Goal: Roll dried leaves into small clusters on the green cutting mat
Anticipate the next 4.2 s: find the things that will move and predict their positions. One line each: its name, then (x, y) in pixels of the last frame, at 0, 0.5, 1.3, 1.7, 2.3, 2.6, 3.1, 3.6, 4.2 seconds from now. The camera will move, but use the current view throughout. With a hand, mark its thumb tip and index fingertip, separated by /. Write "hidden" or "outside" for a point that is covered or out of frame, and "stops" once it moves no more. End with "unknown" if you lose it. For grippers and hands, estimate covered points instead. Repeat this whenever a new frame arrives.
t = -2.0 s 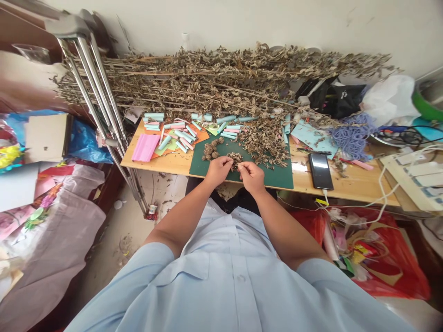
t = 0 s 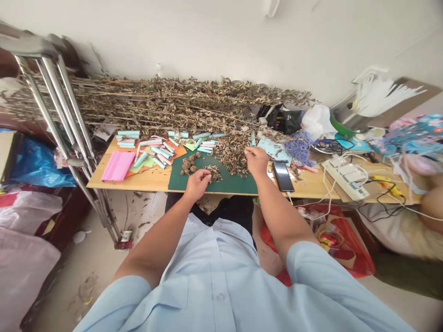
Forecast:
dried leaf sprig: (247, 150) (248, 157) (213, 176) stops
right hand: (246, 151)/(244, 150) (249, 151)/(249, 153) (215, 177)/(215, 175) (212, 179)/(213, 180) (215, 177)/(216, 179) (217, 175)/(217, 178) (213, 178)/(213, 179) stops

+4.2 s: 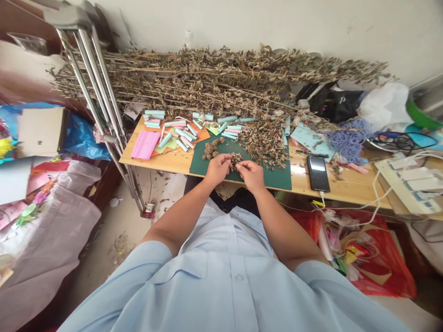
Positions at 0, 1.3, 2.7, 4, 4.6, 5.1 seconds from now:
left hand: (231, 160)/(232, 160) (231, 160)/(231, 165) (230, 157)/(228, 163) (231, 159)/(230, 164) (232, 159)/(229, 164) (241, 183)/(238, 183)

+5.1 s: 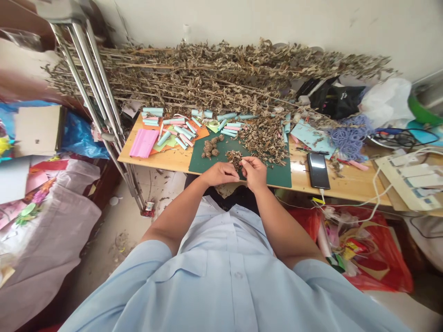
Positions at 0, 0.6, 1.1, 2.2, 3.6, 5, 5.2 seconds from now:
dried leaf sprig: hidden hidden hidden (271, 139) (248, 153) (234, 159) (237, 159)
left hand: (241, 181)/(238, 181) (235, 173)/(237, 172) (231, 159)/(230, 161) (232, 160)/(231, 162) (232, 160)/(233, 162) (233, 164)/(234, 164) (233, 164)/(234, 161)
right hand: (243, 160)/(242, 160) (243, 161)/(243, 160) (238, 164)/(237, 164) (274, 142)/(269, 141) (252, 156)/(249, 156) (236, 159)/(235, 158) (239, 158)/(237, 159)

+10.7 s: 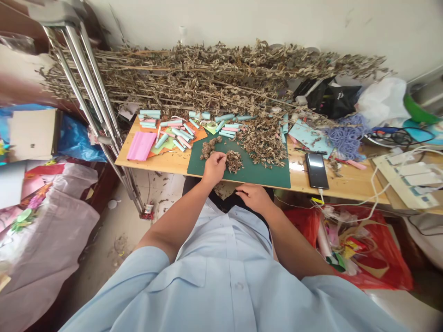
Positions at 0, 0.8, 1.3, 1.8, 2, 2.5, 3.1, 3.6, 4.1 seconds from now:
left hand: (225, 159)/(226, 159) (222, 165)/(223, 155) (222, 165)/(223, 156) (219, 162)/(218, 154) (219, 163)/(219, 154) (233, 169)/(232, 151) (245, 169)/(244, 157) (245, 160)/(239, 159) (244, 159)/(238, 162)
right hand: (238, 192)/(234, 191) (233, 166)/(229, 157) (231, 159)/(228, 160) (242, 157)/(237, 155) (249, 161)/(245, 158) (239, 169)/(238, 164) (250, 164)/(247, 163) stops

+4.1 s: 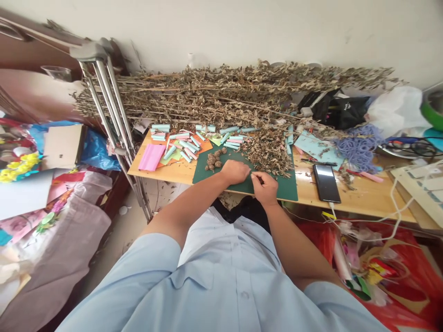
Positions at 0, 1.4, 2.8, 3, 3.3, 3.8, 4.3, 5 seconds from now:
left hand: (249, 170)/(244, 173) (254, 166)/(238, 171) (232, 158)/(223, 170) (238, 152)/(232, 166) (234, 146)/(233, 161) (232, 150)/(230, 163) (236, 153)/(235, 165) (231, 152)/(235, 162)
right hand: (254, 176)/(252, 175) (255, 175)/(252, 175) (247, 179)/(242, 174) (247, 179)/(240, 174) (250, 177)/(244, 174) (248, 178)/(243, 175) (246, 181)/(238, 175) (235, 175)/(234, 175)

